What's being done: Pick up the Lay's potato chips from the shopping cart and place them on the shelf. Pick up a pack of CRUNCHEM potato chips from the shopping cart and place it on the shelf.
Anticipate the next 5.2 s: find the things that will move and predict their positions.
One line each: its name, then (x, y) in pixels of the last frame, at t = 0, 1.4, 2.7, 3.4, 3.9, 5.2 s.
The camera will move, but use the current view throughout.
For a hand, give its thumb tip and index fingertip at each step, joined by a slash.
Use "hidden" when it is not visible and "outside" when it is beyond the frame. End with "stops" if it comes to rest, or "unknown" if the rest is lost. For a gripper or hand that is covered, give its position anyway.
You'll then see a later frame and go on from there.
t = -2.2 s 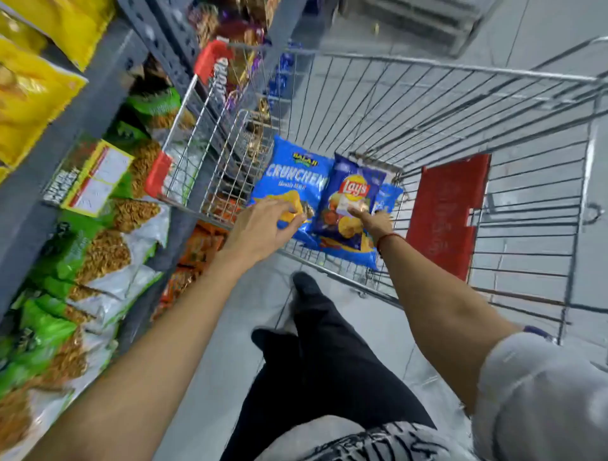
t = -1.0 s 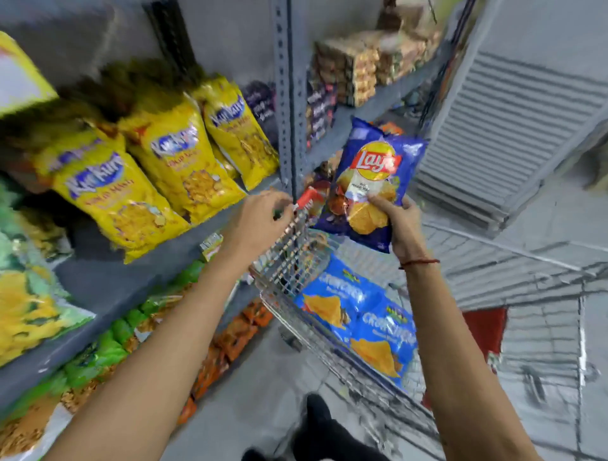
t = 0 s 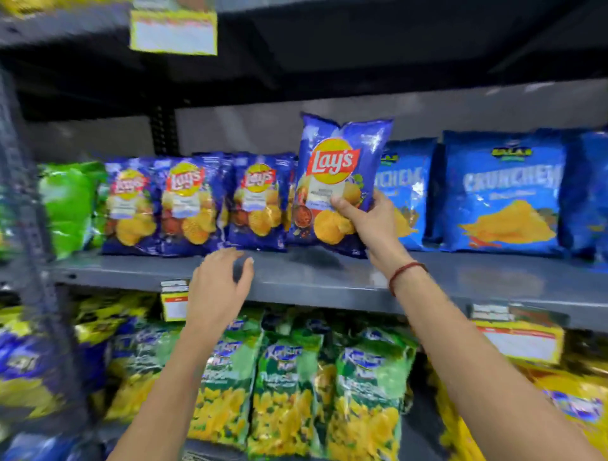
dark blue Lay's chips bag: (333, 185) hidden hidden hidden hidden (264, 210)
blue Balaji Crunchem chips bag: outside outside outside outside outside (509, 204)
left hand: (251, 259)/(242, 257) outside outside outside outside (513, 214)/(447, 186)
right hand: (330, 201)/(342, 189) outside outside outside outside (581, 193)/outside

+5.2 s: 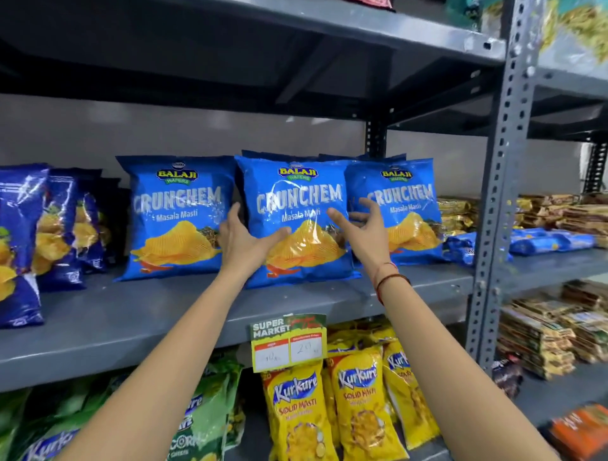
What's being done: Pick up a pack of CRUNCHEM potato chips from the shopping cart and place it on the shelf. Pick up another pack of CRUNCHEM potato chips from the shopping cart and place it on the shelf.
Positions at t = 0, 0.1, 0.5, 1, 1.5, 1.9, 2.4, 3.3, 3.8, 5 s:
blue Balaji Crunchem chips bag: outside outside outside outside outside outside outside (463, 299) (243, 199) (173, 229)
left hand: (289, 229)/(239, 205) (298, 223)/(259, 194) (457, 358)/(453, 336) outside outside outside outside (447, 334)/(415, 287) (219, 233)/(205, 197) (85, 262)/(69, 237)
right hand: (330, 209)/(356, 198) (353, 215)/(375, 204) (496, 365)/(512, 361) outside outside outside outside (481, 301)/(494, 283) (246, 186)/(278, 173) (151, 199)/(187, 173)

